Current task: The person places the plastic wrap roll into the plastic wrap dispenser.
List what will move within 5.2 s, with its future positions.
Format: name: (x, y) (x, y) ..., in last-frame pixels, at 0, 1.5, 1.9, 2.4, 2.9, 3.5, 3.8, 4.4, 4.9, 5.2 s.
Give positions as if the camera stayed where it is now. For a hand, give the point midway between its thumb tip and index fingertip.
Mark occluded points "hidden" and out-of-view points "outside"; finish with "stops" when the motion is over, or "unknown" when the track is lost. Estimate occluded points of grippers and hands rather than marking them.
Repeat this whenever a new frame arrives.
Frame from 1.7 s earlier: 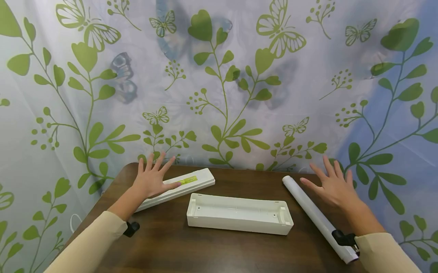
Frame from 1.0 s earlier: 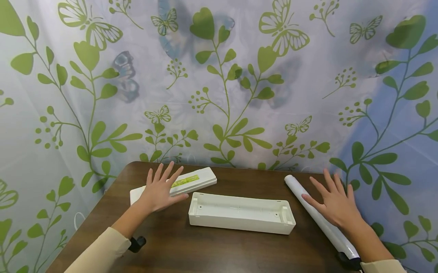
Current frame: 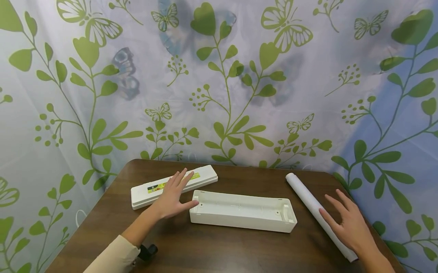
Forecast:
left hand: (198, 188) (201, 200) stops
right hand: (327, 204) (338, 222) (339, 224) (337, 225) (335, 225) (334, 225) stops

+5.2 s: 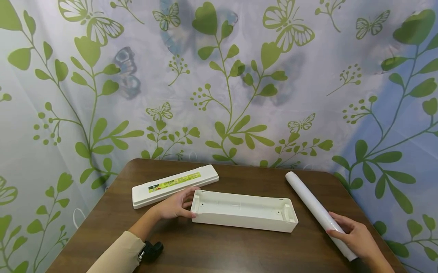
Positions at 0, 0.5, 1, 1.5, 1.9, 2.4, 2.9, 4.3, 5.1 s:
white plastic wrap roll: (318, 211) (316, 207) (313, 204) (307, 198) (301, 196) (294, 192) (284, 191) (263, 191) (254, 197)
right hand: (333, 223) (330, 219) (328, 215) (323, 209) (317, 207) (310, 203) (302, 201) (284, 198) (278, 202)

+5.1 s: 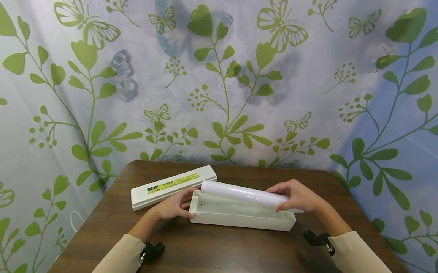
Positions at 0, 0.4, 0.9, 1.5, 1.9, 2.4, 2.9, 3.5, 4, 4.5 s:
white plastic wrap roll: (252, 196) (247, 197) (244, 202) (241, 204) (241, 206) stops
right hand: (275, 201) (271, 202) (269, 204) (266, 207) (264, 208) (264, 208) (264, 209) stops

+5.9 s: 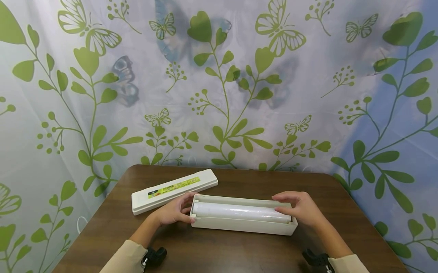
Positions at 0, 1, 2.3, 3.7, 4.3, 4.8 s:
left hand: (201, 208) (201, 208) (198, 208) (159, 196) (143, 194) (139, 197)
right hand: (279, 205) (290, 206) (293, 213) (289, 215) stops

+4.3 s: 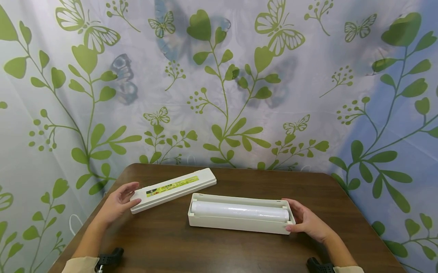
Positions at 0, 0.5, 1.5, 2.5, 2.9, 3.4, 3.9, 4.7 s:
left hand: (142, 193) (137, 196) (140, 200) (140, 202) (140, 202) (142, 201) (145, 199) (148, 197)

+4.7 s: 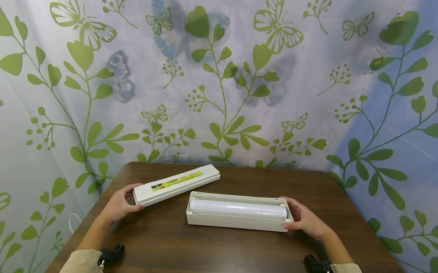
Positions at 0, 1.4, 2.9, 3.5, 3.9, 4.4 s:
white dispenser lid with yellow-green label: (178, 182) (179, 182) (181, 184) (181, 182) (182, 178) (186, 178)

